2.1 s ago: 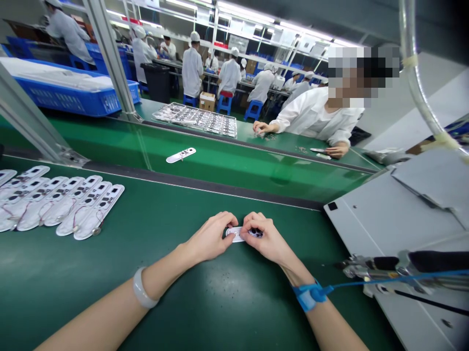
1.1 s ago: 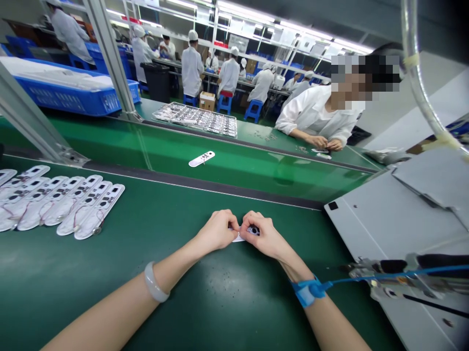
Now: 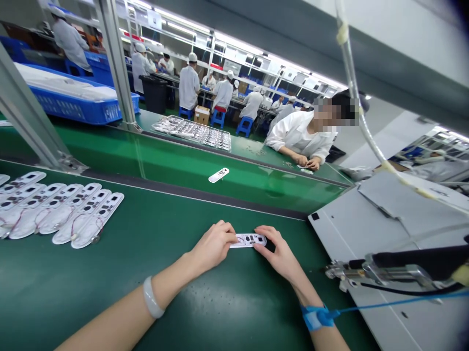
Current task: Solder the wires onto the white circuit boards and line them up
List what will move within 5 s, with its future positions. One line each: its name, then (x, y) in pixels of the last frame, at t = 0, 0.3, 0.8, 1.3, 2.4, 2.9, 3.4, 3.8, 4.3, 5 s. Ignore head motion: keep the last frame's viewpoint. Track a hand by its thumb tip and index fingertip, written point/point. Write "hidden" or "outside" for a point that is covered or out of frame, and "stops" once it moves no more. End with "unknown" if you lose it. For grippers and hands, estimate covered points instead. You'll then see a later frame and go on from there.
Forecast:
white oval circuit board: (242, 240) (245, 244) (245, 249) (237, 211) (292, 171) stops
white oval circuit board: (218, 175) (218, 175) (218, 175) (218, 175) (269, 183) (250, 213) (249, 231) (257, 246) stops
black hanging electric tool with metal tip: (407, 267) (407, 267) (407, 267) (407, 267) (407, 267) (407, 267) (407, 267) outside (445, 195) (407, 192)
left hand: (230, 240)/(240, 247) (226, 240)/(237, 247) (226, 235)/(239, 242) (190, 190)/(189, 187) (261, 190)/(258, 185) (222, 215)/(227, 209) (237, 233)/(245, 231) (241, 249)/(253, 250) (244, 250)/(251, 252) (245, 250)/(252, 252)
right hand: (256, 243)/(254, 233) (254, 249)/(257, 245) (248, 256)/(253, 252) (229, 216)/(229, 208) (206, 244)/(211, 245) (208, 254)/(220, 260) outside outside/(414, 202) (398, 183)/(380, 186) (377, 180)/(365, 193)

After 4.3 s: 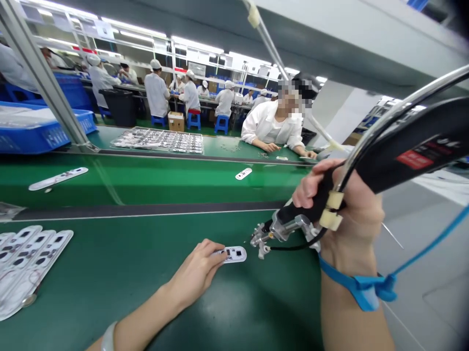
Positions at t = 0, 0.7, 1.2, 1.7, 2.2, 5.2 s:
white oval circuit board: (224, 255) (224, 255) (225, 255) (215, 249) (223, 251) (221, 255)
black hanging electric tool with metal tip: (370, 174) (355, 171) (347, 168) (349, 201) (342, 185) (376, 171)
left hand: (222, 259)/(231, 259) (223, 260)/(232, 258) (223, 260)/(230, 260) (216, 256)/(222, 254) (221, 258)/(228, 256) (166, 256)/(165, 247)
right hand: (334, 165)/(321, 170) (312, 166)/(309, 180) (302, 168)/(298, 179) (350, 179)/(321, 179) (319, 169)/(309, 181) (379, 165)/(350, 172)

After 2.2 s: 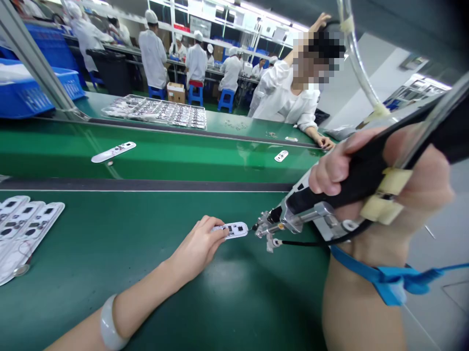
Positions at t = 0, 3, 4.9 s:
left hand: (223, 237)/(230, 235) (165, 234)/(163, 224) (226, 240)/(238, 239)
right hand: (377, 132)/(358, 150) outside/(424, 137) unknown

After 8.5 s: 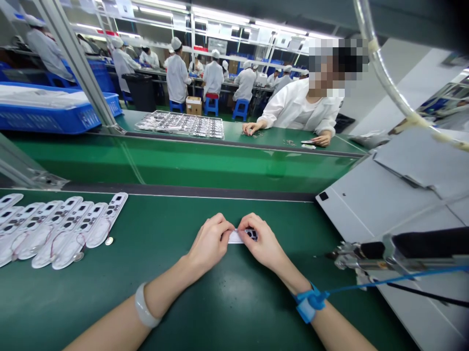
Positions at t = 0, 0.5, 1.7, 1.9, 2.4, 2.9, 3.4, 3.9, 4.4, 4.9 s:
left hand: (228, 228)/(236, 233) (227, 231)/(238, 235) (231, 229)/(234, 235) (231, 229)/(235, 235) (225, 234)/(234, 242) (227, 231)/(230, 241) stops
right hand: (242, 231)/(241, 234) (244, 232)/(240, 228) (244, 232)/(240, 229) (245, 234)/(239, 225) (245, 234)/(238, 228) (233, 233)/(233, 237) (237, 235)/(239, 241) stops

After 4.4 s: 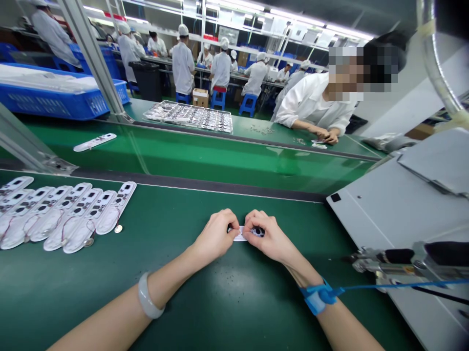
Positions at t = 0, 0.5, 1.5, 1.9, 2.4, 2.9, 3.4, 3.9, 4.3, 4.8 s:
white oval circuit board: (240, 234) (242, 233) (253, 233) (260, 233) (263, 231) (371, 158) stops
white oval circuit board: (95, 142) (95, 142) (95, 142) (95, 142) (95, 142) (95, 142) (172, 154) (186, 154) (229, 166) (266, 263)
black hanging electric tool with metal tip: (424, 258) (424, 258) (424, 258) (424, 258) (424, 258) (424, 258) (424, 258) (424, 258) (424, 258) outside
left hand: (234, 229)/(238, 235) (237, 231)/(240, 233) (236, 231)/(247, 238) (241, 236)/(249, 234) (234, 218)/(235, 205) (213, 194)/(211, 193) (167, 158)/(163, 156) (185, 160)/(180, 160) (218, 174)/(214, 172) (242, 251)/(249, 243)
right hand: (244, 232)/(247, 238) (245, 231)/(246, 235) (260, 229)/(260, 229) (261, 235)/(261, 227) (260, 238)/(262, 237) (249, 204)/(248, 198) (247, 209)/(241, 206) (247, 209)/(241, 205) (269, 228)/(255, 213) outside

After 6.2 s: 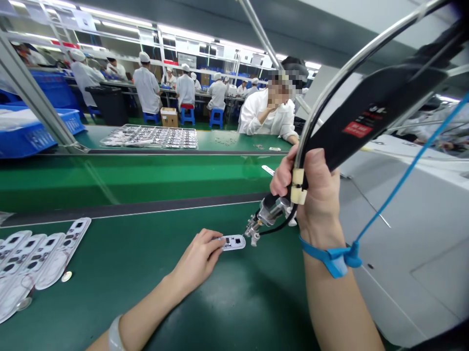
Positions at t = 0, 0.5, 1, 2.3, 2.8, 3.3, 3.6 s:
white oval circuit board: (224, 244) (226, 243) (227, 241) (223, 235) (216, 235) (220, 238) (223, 238)
black hanging electric tool with metal tip: (333, 144) (332, 141) (321, 143) (330, 152) (325, 156) (319, 160) (316, 159)
right hand: (312, 148)/(292, 157) (308, 148)/(289, 158) (291, 155)/(282, 164) (302, 151)/(292, 172) unknown

